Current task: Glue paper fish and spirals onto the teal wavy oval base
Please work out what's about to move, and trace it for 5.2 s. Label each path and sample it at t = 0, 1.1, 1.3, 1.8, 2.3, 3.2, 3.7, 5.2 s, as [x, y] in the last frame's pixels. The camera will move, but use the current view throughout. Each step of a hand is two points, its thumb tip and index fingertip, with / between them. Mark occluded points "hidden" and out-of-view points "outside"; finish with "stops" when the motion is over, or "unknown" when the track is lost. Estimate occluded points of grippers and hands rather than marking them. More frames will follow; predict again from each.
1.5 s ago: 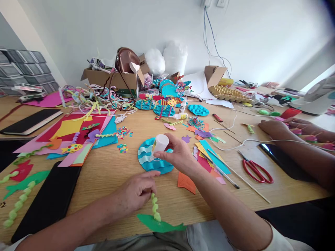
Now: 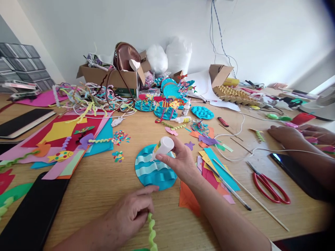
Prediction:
white glue bottle: [163, 148] [145, 150] [146, 150] [145, 150] [146, 151] [142, 155] [144, 150] [145, 151]
green striped paper fish with lime spiral stem: [152, 241] [157, 249] [157, 250] [156, 250] [158, 250] [160, 246] [167, 246] [126, 218]
left hand: [141, 215]/[152, 222] [143, 212]/[152, 221] [142, 213]/[151, 223] [142, 215]/[150, 223] [143, 211]/[150, 222] [145, 210]/[149, 220] [144, 209]/[151, 218] [124, 194]/[133, 191]
right hand: [155, 155]/[161, 148] [139, 158]/[145, 150] [138, 159]/[145, 151] [139, 160]/[143, 150] [138, 160]/[144, 152] [133, 161]/[145, 158] [136, 157]/[141, 148] [137, 157]/[143, 148]

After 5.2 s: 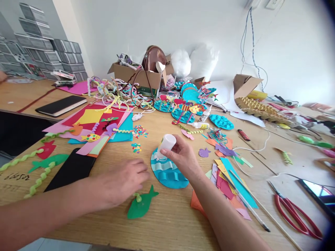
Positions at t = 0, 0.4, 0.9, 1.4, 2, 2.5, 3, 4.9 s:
white glue bottle: [166, 146] [165, 147] [167, 146] [166, 148] [164, 149] [164, 150] [163, 150] [184, 142]
left hand: [141, 181]/[148, 181] [152, 194]/[159, 180] [151, 194]/[158, 178] stops
right hand: [159, 150]/[164, 143] [158, 153]/[163, 146] [160, 152]/[165, 145] [160, 153]/[167, 150] [157, 152]/[166, 151] [157, 153]/[166, 152] [156, 153]/[164, 152] [190, 135]/[188, 135]

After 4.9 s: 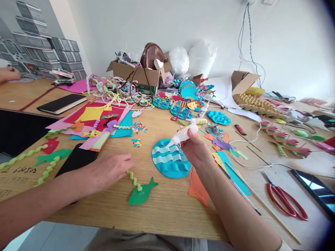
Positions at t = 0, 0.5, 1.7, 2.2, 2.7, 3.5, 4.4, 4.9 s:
white glue bottle: [182, 135] [189, 141] [197, 156] [195, 158] stops
green striped paper fish with lime spiral stem: [141, 192] [135, 189] hidden hidden [157, 141] [156, 144] [158, 144] [160, 144]
right hand: [188, 128]/[186, 129] [195, 134]/[190, 134] [198, 148]/[198, 148] [193, 150]/[195, 148] stops

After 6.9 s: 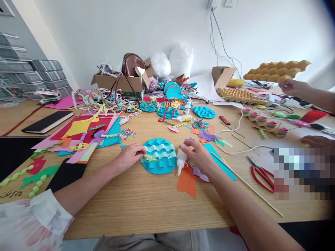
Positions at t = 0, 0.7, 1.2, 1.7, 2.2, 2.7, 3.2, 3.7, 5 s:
green striped paper fish with lime spiral stem: [152, 159] [147, 157] [144, 152] [142, 144] [141, 141] [140, 139] [142, 138] [140, 143] [144, 137]
left hand: [143, 155]/[146, 157] [143, 155]/[144, 157] [143, 154]/[143, 156] [136, 157]/[147, 155] [136, 159]/[146, 156] [136, 160]/[145, 156] [135, 160]/[145, 156] stops
right hand: [181, 147]/[181, 146] [152, 157]/[144, 154] [144, 155]/[142, 157] [144, 152]/[142, 152] [143, 150]/[144, 149] [143, 149]/[145, 150] [143, 150]/[145, 151] stops

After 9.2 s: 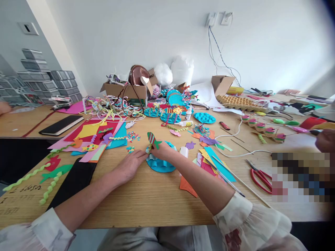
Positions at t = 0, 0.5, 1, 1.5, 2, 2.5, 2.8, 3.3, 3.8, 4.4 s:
green striped paper fish with lime spiral stem: [153, 142] [153, 141] [152, 142] [151, 143] [151, 142] [149, 145] [148, 144] [147, 140] [146, 139] [143, 141]

